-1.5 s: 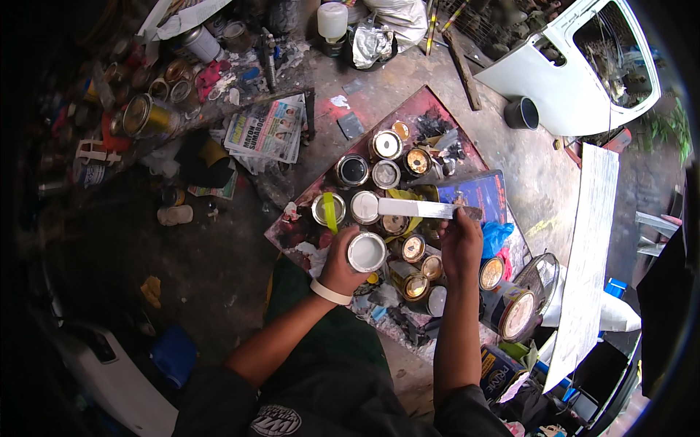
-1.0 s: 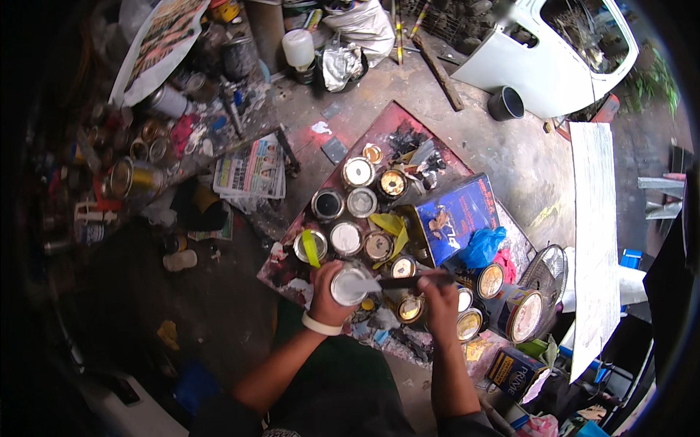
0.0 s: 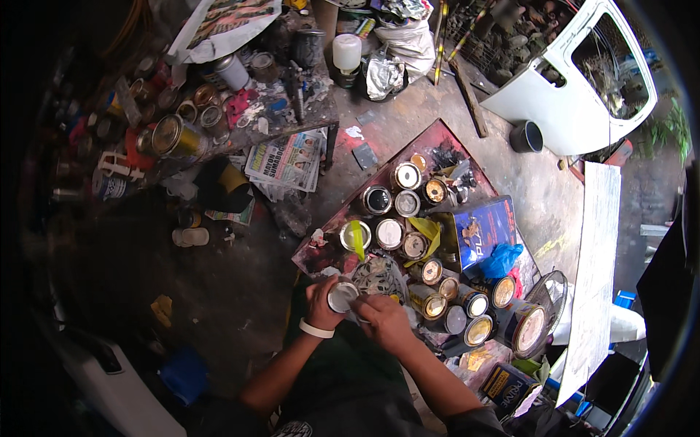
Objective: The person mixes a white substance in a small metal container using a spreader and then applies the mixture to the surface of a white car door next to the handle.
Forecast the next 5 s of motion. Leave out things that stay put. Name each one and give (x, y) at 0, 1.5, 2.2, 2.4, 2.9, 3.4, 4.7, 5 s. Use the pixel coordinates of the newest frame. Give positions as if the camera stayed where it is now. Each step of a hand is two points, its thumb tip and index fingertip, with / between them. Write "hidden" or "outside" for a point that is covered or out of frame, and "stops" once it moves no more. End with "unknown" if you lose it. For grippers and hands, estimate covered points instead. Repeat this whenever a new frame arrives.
small metal can of white paint: (342, 297) (412, 366) (401, 371) (401, 362) (409, 350) (414, 348) (386, 406) (392, 417)
flat metal spreader: (359, 303) (436, 412) (410, 402) (422, 391) (436, 373) (441, 372) outside outside
left hand: (350, 305)/(336, 277) (400, 375)/(437, 353) (386, 376)/(428, 358) (388, 364)/(426, 348) (397, 352)/(434, 335) (401, 352)/(439, 334) (365, 406)/(409, 408) (368, 419)/(409, 421)
right hand: (362, 318)/(359, 307) (424, 409)/(440, 408) (405, 407)/(418, 404) (413, 394)/(424, 391) (428, 380)/(437, 376) (424, 381)/(444, 373) outside outside

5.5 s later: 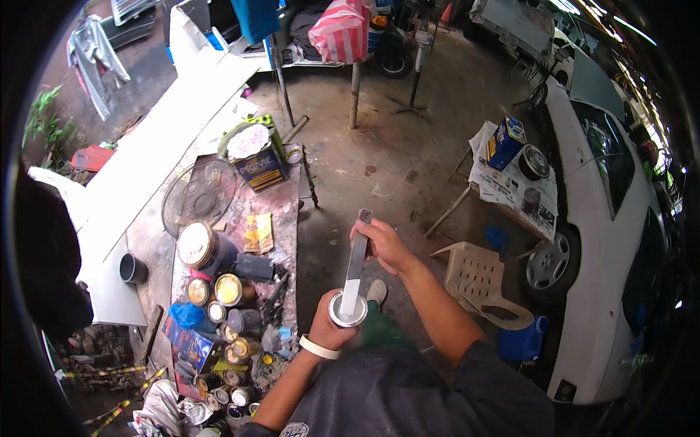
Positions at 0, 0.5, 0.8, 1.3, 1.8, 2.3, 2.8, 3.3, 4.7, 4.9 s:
small metal can of white paint: (348, 309) (411, 226) (431, 175) (444, 99) (467, 71) (488, 62) (500, 52) (510, 48) (542, 56) (547, 58)
flat metal spreader: (355, 262) (436, 198) (455, 151) (457, 82) (479, 57) (498, 51) (506, 43) (516, 41) (546, 50) (551, 53)
left hand: (357, 327)/(342, 292) (420, 240)/(414, 208) (438, 189)/(431, 162) (447, 108)/(445, 93) (470, 77)/(470, 69) (490, 65)/(490, 60) (501, 54)/(501, 50) (511, 50)/(510, 47) (542, 57)/(543, 56) (546, 59)/(548, 58)
right hand: (359, 222)/(354, 236) (435, 198)/(432, 196) (453, 153)/(452, 149) (457, 83)/(457, 82) (478, 57)/(478, 57) (497, 51)/(498, 51) (505, 43)/(506, 43) (515, 41)/(516, 40) (546, 50)/(546, 50) (551, 53)/(551, 53)

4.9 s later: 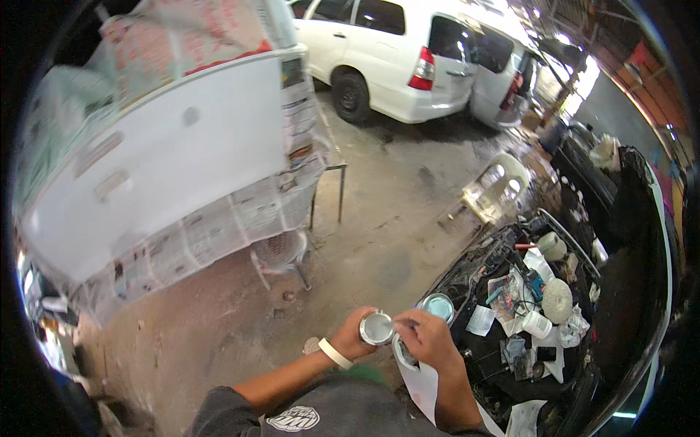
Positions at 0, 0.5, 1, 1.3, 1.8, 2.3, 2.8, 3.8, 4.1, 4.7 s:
small metal can of white paint: (376, 329) (413, 195) (415, 123) (402, 93) (374, 72) (340, 61) (311, 47) (269, 41) (252, 42) (229, 32)
flat metal spreader: (398, 326) (430, 171) (428, 108) (417, 78) (379, 58) (341, 47) (313, 37) (270, 32) (253, 32) (228, 23)
left hand: (380, 344)/(376, 308) (417, 207)/(416, 184) (419, 130)/(413, 116) (405, 98)/(399, 89) (380, 75)/(371, 69) (346, 62)/(336, 60) (316, 48)/(308, 46) (274, 41)/(267, 40) (256, 41)/(249, 42) (232, 32)/(226, 33)
right hand: (397, 327)/(399, 320) (429, 172)/(429, 169) (429, 106)/(429, 110) (423, 74)/(422, 76) (379, 57)/(380, 59) (341, 47)/(341, 48) (313, 36)/(313, 37) (270, 33)/(270, 33) (253, 32)/(252, 32) (227, 22)/(226, 23)

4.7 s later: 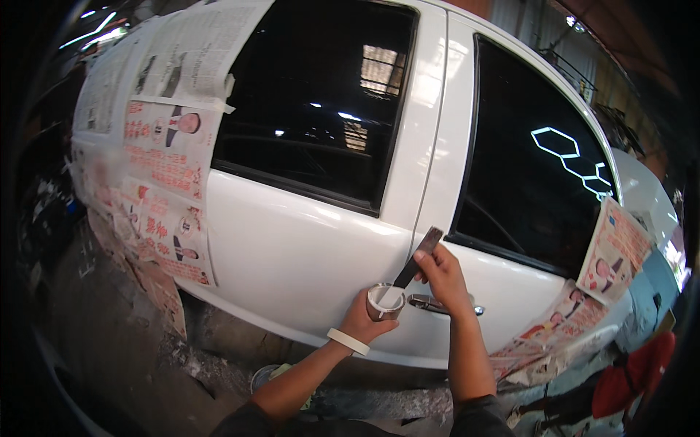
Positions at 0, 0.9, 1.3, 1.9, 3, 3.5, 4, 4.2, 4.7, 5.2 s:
small metal can of white paint: (385, 303) (409, 238) (408, 223) (404, 220) (407, 220) (378, 261) (221, 384) (186, 394) (188, 360) (278, 253)
flat metal spreader: (411, 268) (432, 181) (428, 158) (417, 155) (421, 156) (386, 218) (213, 372) (175, 394) (176, 345) (274, 206)
left hand: (395, 323)/(377, 288) (424, 258)/(402, 229) (422, 242)/(400, 213) (422, 239)/(396, 216) (425, 239)/(400, 217) (394, 285)/(366, 248) (236, 394)/(208, 367) (201, 403)/(174, 379) (202, 375)/(184, 347) (289, 272)/(273, 246)
right hand: (416, 255)/(412, 256) (442, 150)/(435, 164) (436, 126)/(431, 141) (422, 124)/(418, 138) (427, 125)/(421, 138) (388, 204)/(381, 210) (210, 377)/(206, 369) (174, 394)/(170, 388) (175, 349)/(182, 344) (275, 185)/(282, 194)

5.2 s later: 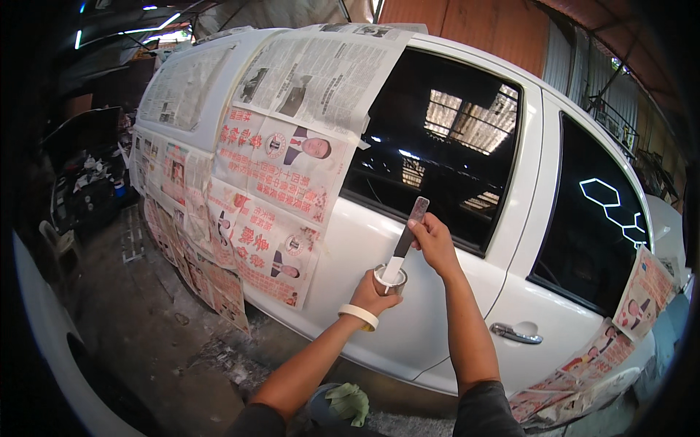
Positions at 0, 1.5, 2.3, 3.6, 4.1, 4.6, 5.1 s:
small metal can of white paint: (389, 281) (386, 292) (417, 354) (449, 389) (474, 319) (470, 319) (497, 288)
flat metal spreader: (406, 240) (414, 253) (446, 341) (476, 373) (508, 289) (499, 280) (533, 249)
left hand: (399, 298)/(384, 274) (402, 308)/(384, 284) (430, 369)/(411, 340) (459, 394)/(441, 376) (486, 333)/(466, 312) (484, 330)/(463, 311) (509, 304)/(491, 281)
right hand: (411, 223)/(413, 231) (419, 236)/(421, 244) (447, 346)/(449, 342) (475, 379)/(474, 375) (515, 275)/(505, 282) (507, 261)/(498, 269) (544, 228)/(533, 236)

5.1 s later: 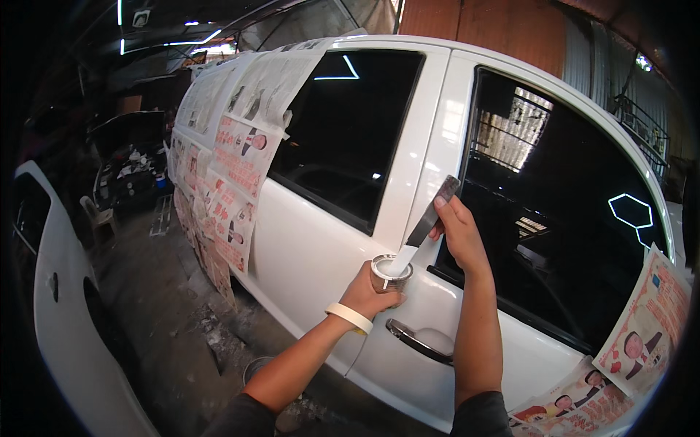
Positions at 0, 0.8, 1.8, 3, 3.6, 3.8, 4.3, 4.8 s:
small metal can of white paint: (390, 274) (389, 324) (355, 322) (339, 300) (343, 292) (345, 294) (344, 294) (365, 311)
flat metal spreader: (423, 226) (420, 273) (363, 296) (347, 270) (356, 253) (357, 255) (361, 252) (380, 263)
left hand: (401, 296)/(388, 267) (395, 346)/(394, 312) (363, 341)/(354, 309) (348, 317)/(332, 295) (353, 311)/(335, 289) (355, 312)/(337, 290) (356, 312)/(340, 289) (374, 330)/(362, 299)
right hand: (436, 199)/(427, 210) (432, 248)/(426, 259) (364, 295)/(367, 298) (348, 258)/(350, 264) (361, 230)/(361, 240) (363, 230)/(363, 240) (366, 230)/(366, 239) (386, 239)/(384, 251)

